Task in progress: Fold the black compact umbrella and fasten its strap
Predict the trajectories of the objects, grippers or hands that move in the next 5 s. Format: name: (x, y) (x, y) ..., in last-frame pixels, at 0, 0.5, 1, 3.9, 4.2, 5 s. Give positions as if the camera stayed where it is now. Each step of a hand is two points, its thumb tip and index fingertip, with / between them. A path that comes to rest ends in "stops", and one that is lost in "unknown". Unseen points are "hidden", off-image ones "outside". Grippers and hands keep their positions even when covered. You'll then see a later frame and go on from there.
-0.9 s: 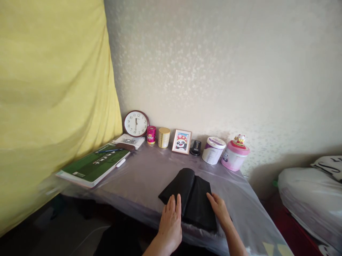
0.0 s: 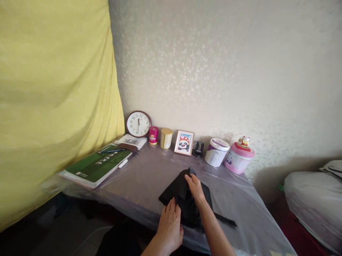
black compact umbrella: (187, 198) (187, 197) (186, 196) (196, 200) (200, 203) (197, 203)
left hand: (180, 228)/(179, 203) (181, 218)/(183, 206) (183, 226)/(187, 200) (177, 224)/(181, 193) (177, 227)/(184, 196) (177, 228)/(181, 201)
right hand: (185, 175)/(185, 174) (182, 178)/(180, 177) (183, 191)/(178, 189) (207, 213)/(203, 211) (222, 197)/(216, 197) (188, 179)/(186, 176)

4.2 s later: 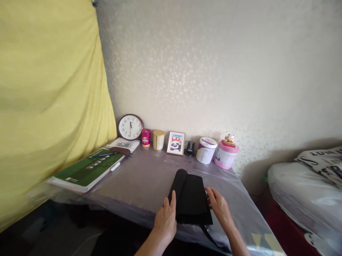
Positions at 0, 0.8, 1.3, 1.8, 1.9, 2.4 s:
black compact umbrella: (189, 196) (186, 197) (185, 197) (183, 196) stops
left hand: (168, 221)/(174, 192) (169, 222)/(172, 198) (170, 219)/(169, 199) (168, 222)/(180, 196) stops
right hand: (208, 189)/(204, 191) (177, 176)/(177, 173) (173, 178)/(173, 177) (173, 180)/(170, 183) (173, 182)/(170, 185) (177, 183)/(173, 179)

